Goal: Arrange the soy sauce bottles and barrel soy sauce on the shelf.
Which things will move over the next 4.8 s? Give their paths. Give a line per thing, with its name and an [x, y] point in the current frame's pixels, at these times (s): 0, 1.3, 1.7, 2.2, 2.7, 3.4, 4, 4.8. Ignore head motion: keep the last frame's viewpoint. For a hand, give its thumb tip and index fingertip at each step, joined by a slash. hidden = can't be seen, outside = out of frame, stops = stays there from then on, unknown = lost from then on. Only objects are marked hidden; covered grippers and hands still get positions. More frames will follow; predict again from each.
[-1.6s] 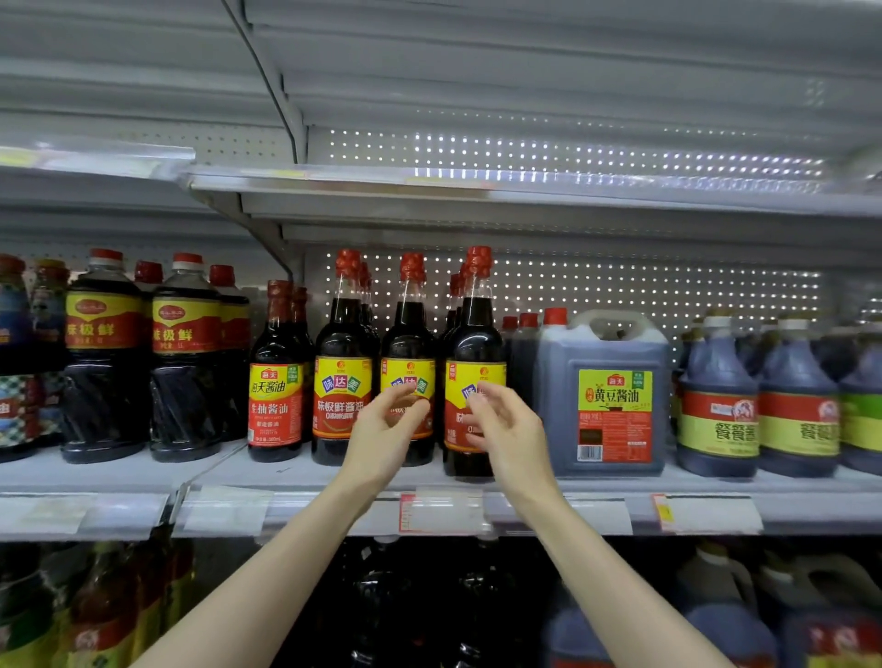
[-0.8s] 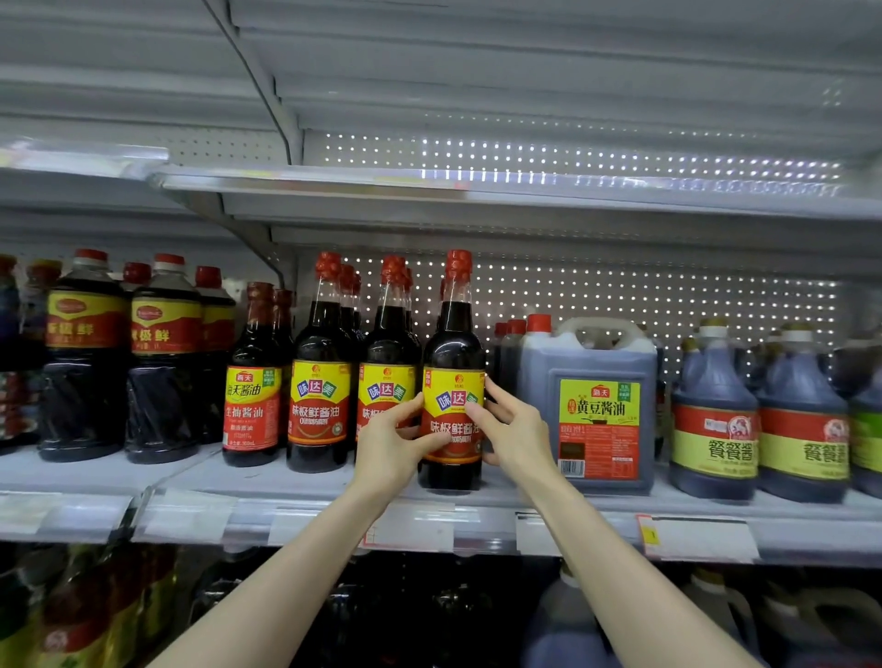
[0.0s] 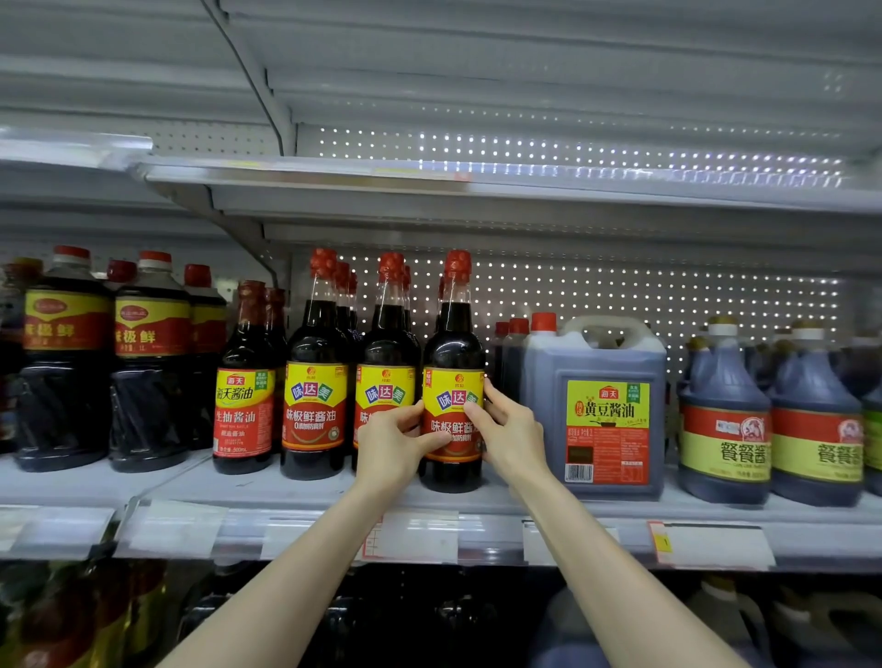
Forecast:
left hand: [450, 433]/[427, 398] [448, 426]/[425, 390] [447, 423]/[421, 388] [448, 420]/[426, 388] [447, 423]/[423, 390] [449, 413]/[432, 396] [584, 450]/[530, 407] [576, 446]/[535, 382]
right hand: [463, 400]/[482, 374] [466, 399]/[482, 378] [464, 396]/[481, 375] [467, 397]/[483, 376] [467, 397]/[484, 375] [488, 405]/[498, 391] [660, 442]/[675, 413] [645, 429]/[655, 383]

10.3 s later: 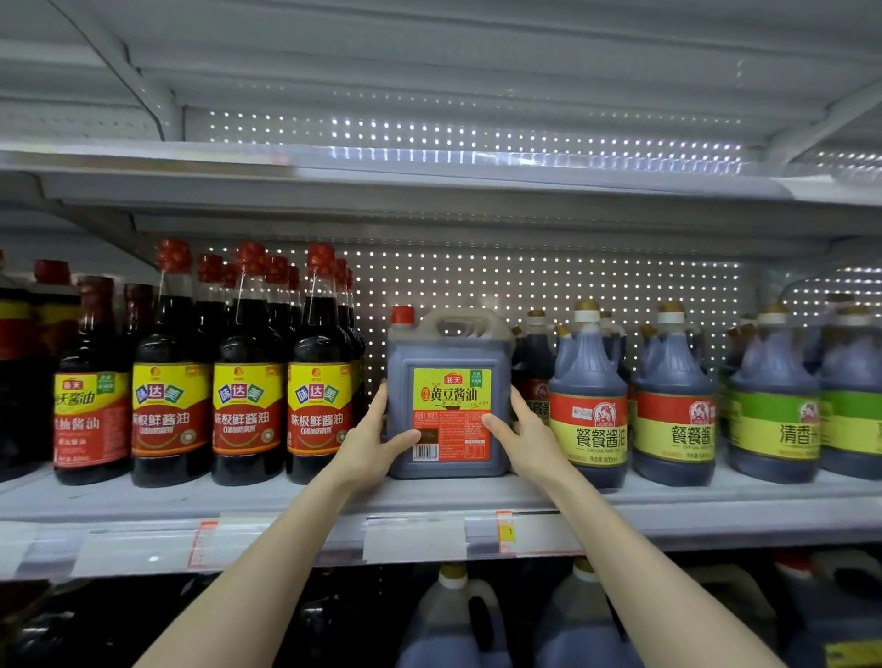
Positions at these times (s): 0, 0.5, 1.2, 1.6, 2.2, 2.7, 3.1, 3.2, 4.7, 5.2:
gold-capped soy sauce bottle with red-yellow label: [588, 399] [588, 399] [588, 399] [592, 401] [574, 396] [565, 395] stops
left hand: [418, 427]/[391, 371] [422, 396]/[394, 365] [596, 440]/[553, 411] [606, 444]/[558, 397] [588, 435]/[552, 395] [579, 432]/[547, 396] [576, 428]/[543, 394] [576, 430]/[544, 393] [578, 430]/[538, 392] [606, 421]/[576, 396]
right hand: [485, 412]/[501, 377] [536, 405]/[545, 382] [637, 424]/[635, 395] [620, 410]/[620, 377] [590, 400]/[596, 375] [577, 400]/[582, 377] [576, 398]/[583, 375] [577, 398]/[586, 376] [584, 398]/[591, 373] [646, 395]/[642, 376]

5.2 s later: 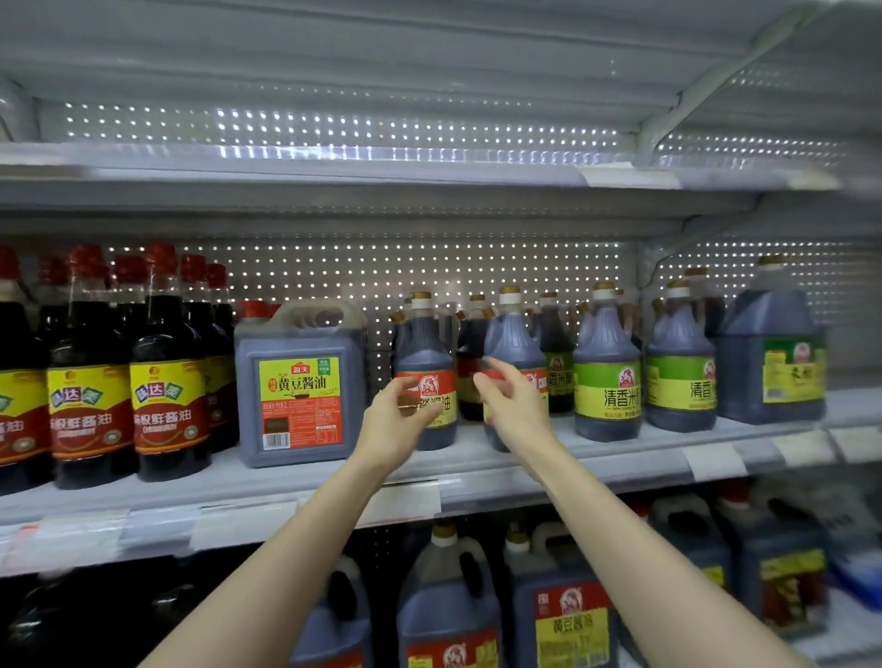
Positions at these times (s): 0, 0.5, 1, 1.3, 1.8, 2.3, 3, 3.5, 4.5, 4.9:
left hand: [440, 399]/[422, 377] [503, 416]/[472, 390] [540, 416]/[495, 381] [536, 415]/[498, 385] [522, 410]/[489, 383] [516, 410]/[484, 380] stops
right hand: [476, 372]/[484, 354] [551, 390]/[559, 376] [550, 384]/[548, 364] [540, 381]/[535, 359] [519, 378]/[516, 361] stops

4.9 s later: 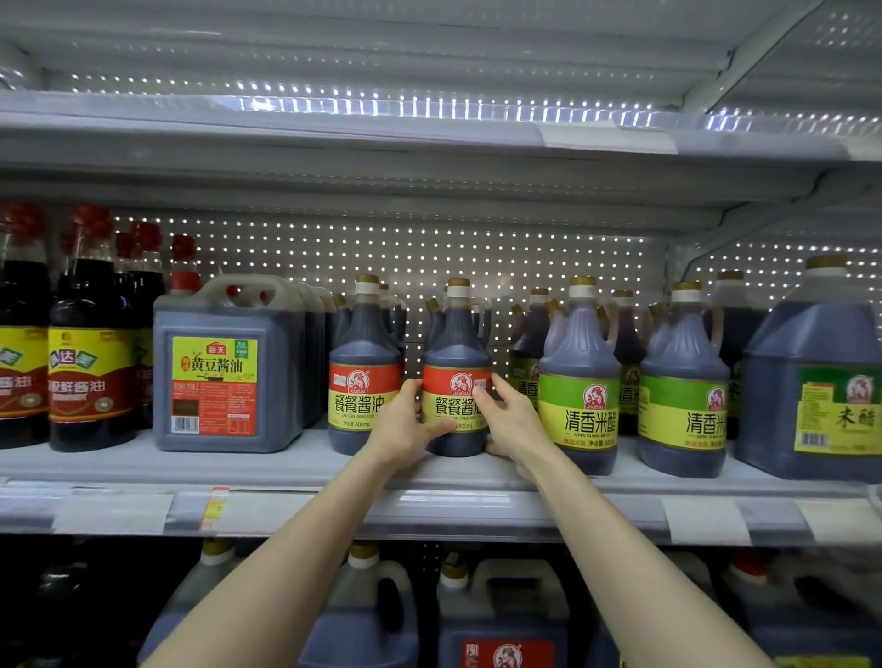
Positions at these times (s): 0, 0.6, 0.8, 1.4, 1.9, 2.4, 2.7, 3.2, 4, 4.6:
vinegar bottle with green-yellow label: [579, 380] [579, 380] [579, 380] [579, 380] [579, 380] [582, 383] [576, 379] [568, 377] [560, 374] [560, 373]
left hand: [454, 419]/[429, 383] [454, 421]/[429, 384] [452, 420]/[429, 384] [466, 404]/[441, 374] [549, 428]/[512, 393] [605, 435]/[551, 382] [591, 433]/[551, 385] [583, 425]/[542, 377] [572, 421]/[539, 377] [571, 422]/[540, 376]
right hand: [468, 381]/[473, 367] [469, 383]/[474, 367] [471, 383]/[475, 367] [521, 379]/[529, 365] [615, 401]/[625, 387] [600, 390]/[603, 369] [594, 389]/[593, 366] [579, 386]/[582, 364] [568, 385]/[577, 368] [570, 384]/[578, 369]

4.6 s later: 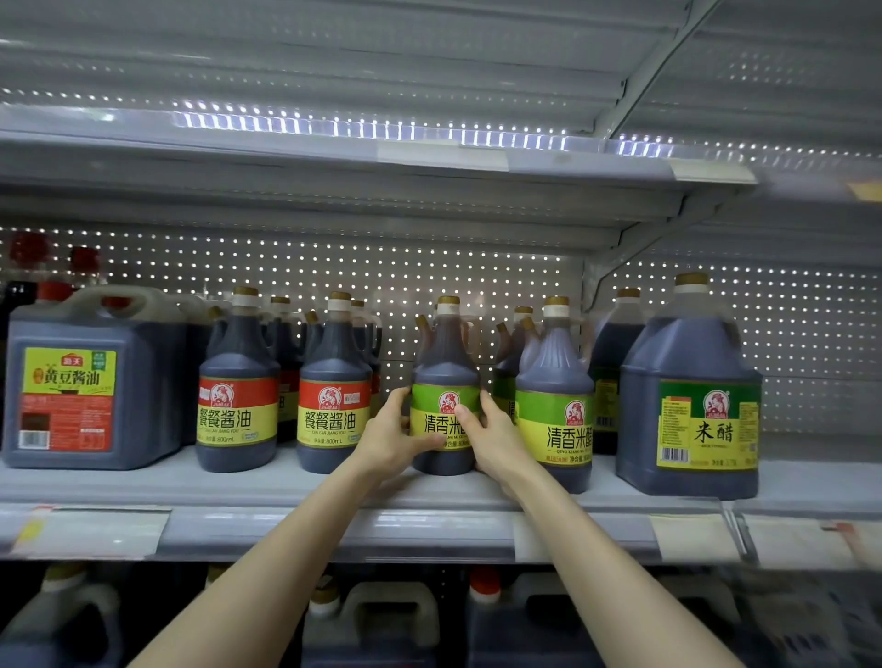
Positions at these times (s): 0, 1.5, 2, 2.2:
left hand: [445, 438]/[422, 391] [442, 440]/[419, 392] [466, 405]/[441, 375] [513, 430]/[485, 396]
right hand: [453, 399]/[472, 384] [454, 401]/[473, 382] [522, 388]/[527, 370] [573, 403]/[575, 387]

